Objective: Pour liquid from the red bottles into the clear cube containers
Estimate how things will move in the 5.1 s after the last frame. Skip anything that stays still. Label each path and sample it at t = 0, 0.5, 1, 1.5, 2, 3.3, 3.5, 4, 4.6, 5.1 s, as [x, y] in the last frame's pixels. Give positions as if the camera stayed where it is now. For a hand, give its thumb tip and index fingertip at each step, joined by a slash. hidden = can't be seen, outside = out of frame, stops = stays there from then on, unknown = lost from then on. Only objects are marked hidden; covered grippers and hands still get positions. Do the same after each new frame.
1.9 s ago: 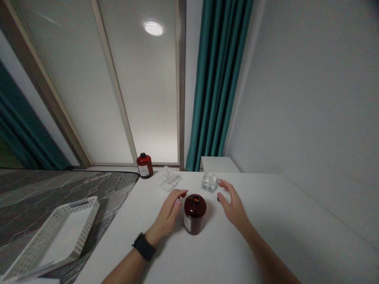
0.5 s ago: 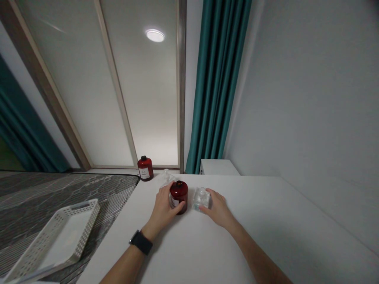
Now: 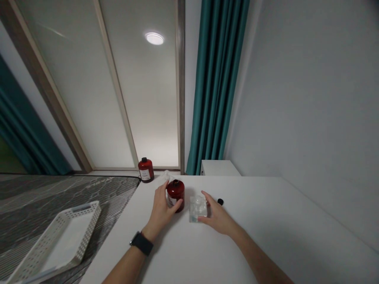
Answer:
clear cube container: [198, 209] [199, 213] [197, 218] [196, 220] [196, 222] stops
white pump dispenser top with tube: [198, 201] [199, 206] [195, 210] [194, 211] [196, 213] stops
left hand: [178, 198]/[169, 181] [192, 216]/[195, 201] [196, 213]/[199, 210] [198, 215]/[195, 213] [200, 225]/[196, 214] [195, 218]/[193, 201] stops
right hand: [199, 219]/[202, 192] [200, 226]/[200, 194] [195, 234]/[195, 196] [194, 238]/[194, 196] [201, 222]/[197, 199] [199, 219]/[196, 197] [199, 220]/[197, 195] [199, 222]/[195, 197] [207, 215]/[198, 197] [201, 215]/[199, 193]

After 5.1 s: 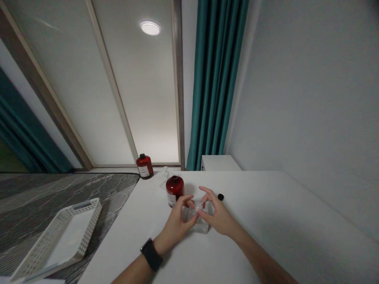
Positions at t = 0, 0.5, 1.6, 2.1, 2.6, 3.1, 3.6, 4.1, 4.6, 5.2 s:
white pump dispenser top with tube: [198, 207] [198, 207] [198, 208] [198, 208] [204, 199] [212, 193] [216, 191] [212, 194] [210, 195] [213, 203]
left hand: [196, 213]/[194, 198] [195, 213]/[193, 198] [195, 214]/[193, 198] [195, 214]/[194, 198] [194, 216]/[194, 198] [199, 227]/[198, 203] [200, 227]/[198, 206] stops
right hand: [200, 211]/[199, 189] [200, 212]/[198, 189] [197, 218]/[192, 195] [202, 213]/[195, 193] [204, 203]/[199, 191] [211, 192]/[209, 182] [215, 189]/[214, 180] [212, 192]/[210, 181] [210, 194]/[208, 183] [214, 204]/[208, 198]

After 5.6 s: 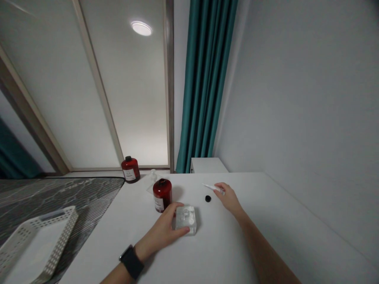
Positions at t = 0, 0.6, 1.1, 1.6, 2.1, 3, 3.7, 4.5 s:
red bottle with white label: [163, 195] [163, 195] [163, 195] [163, 195] [163, 196] [162, 197] [167, 203] [166, 209]
clear cube container: [186, 220] [186, 220] [186, 220] [185, 221] [187, 218] [187, 209] [187, 207] [189, 206]
left hand: [186, 229]/[185, 208] [185, 228]/[184, 208] [186, 229]/[185, 208] [167, 207]/[171, 206] [165, 197]/[157, 182] [165, 198]/[159, 182] [172, 206]/[165, 187] [173, 212]/[165, 192]
right hand: [214, 190]/[214, 187] [216, 193]/[215, 188] [211, 189]/[210, 184] [188, 236]/[183, 203] [190, 230]/[185, 203] [189, 219]/[189, 194] [185, 219]/[189, 197] [184, 216]/[191, 190]

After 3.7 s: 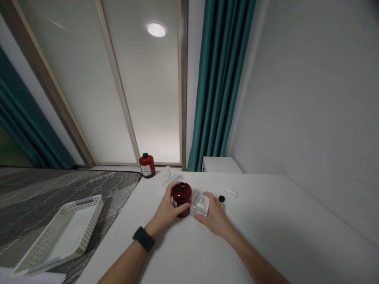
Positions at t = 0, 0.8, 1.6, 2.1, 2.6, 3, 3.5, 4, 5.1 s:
clear cube container: [200, 204] [203, 203] [205, 202] [205, 201] [205, 203] [205, 203] [206, 203] stops
left hand: [186, 203]/[180, 183] [188, 208]/[180, 188] [189, 206]/[181, 184] [187, 212]/[186, 188] [191, 217]/[188, 190] [190, 217]/[187, 190] [190, 216]/[187, 191] stops
right hand: [199, 216]/[203, 195] [198, 213]/[205, 188] [198, 211]/[208, 185] [199, 211]/[212, 180] [200, 214]/[204, 188] [199, 214]/[204, 184] [201, 214]/[203, 186] [202, 213]/[204, 188] [203, 212]/[204, 185]

